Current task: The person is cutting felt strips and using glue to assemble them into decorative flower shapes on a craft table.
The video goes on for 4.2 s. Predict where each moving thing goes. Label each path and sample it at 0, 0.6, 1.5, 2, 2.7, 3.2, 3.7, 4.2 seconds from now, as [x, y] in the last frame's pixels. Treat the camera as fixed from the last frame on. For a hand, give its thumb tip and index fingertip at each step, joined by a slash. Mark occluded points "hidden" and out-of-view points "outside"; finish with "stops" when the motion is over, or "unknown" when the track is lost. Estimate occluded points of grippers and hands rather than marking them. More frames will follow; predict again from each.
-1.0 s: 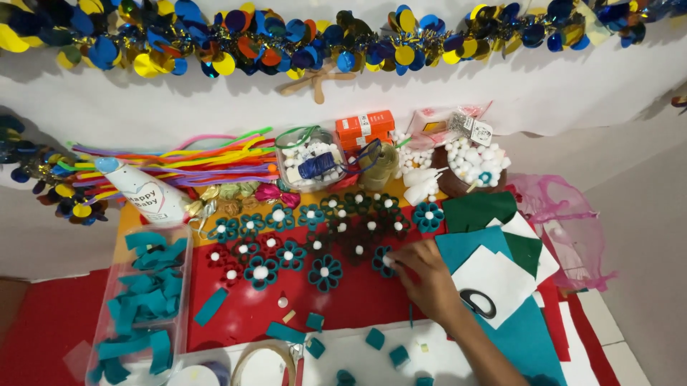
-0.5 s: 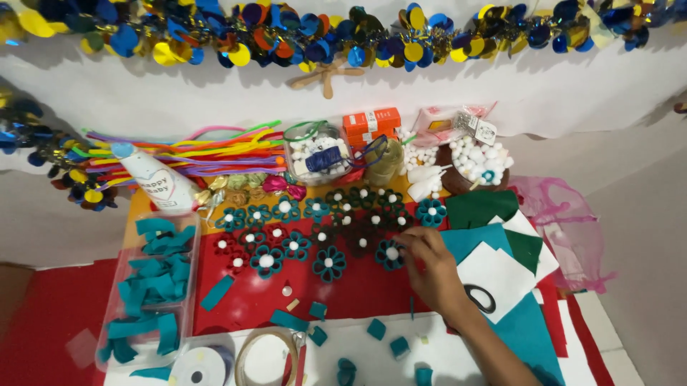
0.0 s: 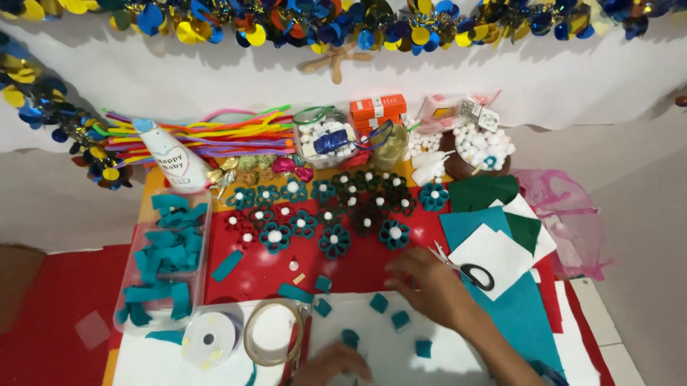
teal felt petal cluster: [350, 339] [350, 354] [357, 345] [355, 313] [361, 312] [359, 313] stops
right hand: [388, 284]/[387, 272] [377, 314]/[380, 295] [363, 357]/[370, 344] [365, 319]/[367, 318] [366, 317]/[370, 321] [367, 321]/[369, 319] [399, 320]/[393, 305] [381, 314]/[381, 297]

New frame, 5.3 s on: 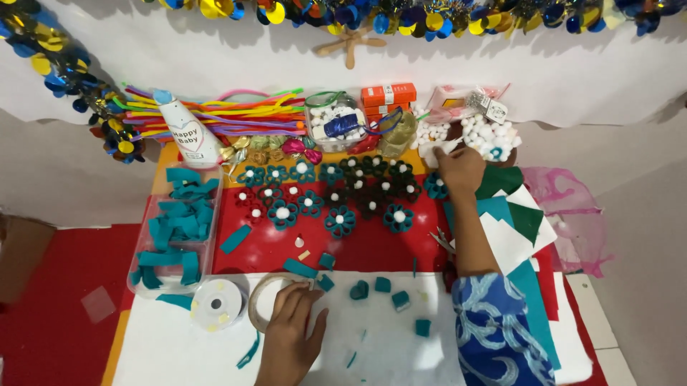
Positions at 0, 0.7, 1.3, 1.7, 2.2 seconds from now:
small white glue bottle: [436, 157] [430, 234] [411, 282] stops
left hand: [326, 311]/[322, 291] [358, 291]/[367, 283] [360, 288]/[364, 282] stops
right hand: [437, 146]/[450, 172] [436, 238]/[436, 227] [410, 289]/[413, 268] [405, 279]/[407, 269] [407, 281]/[412, 270]

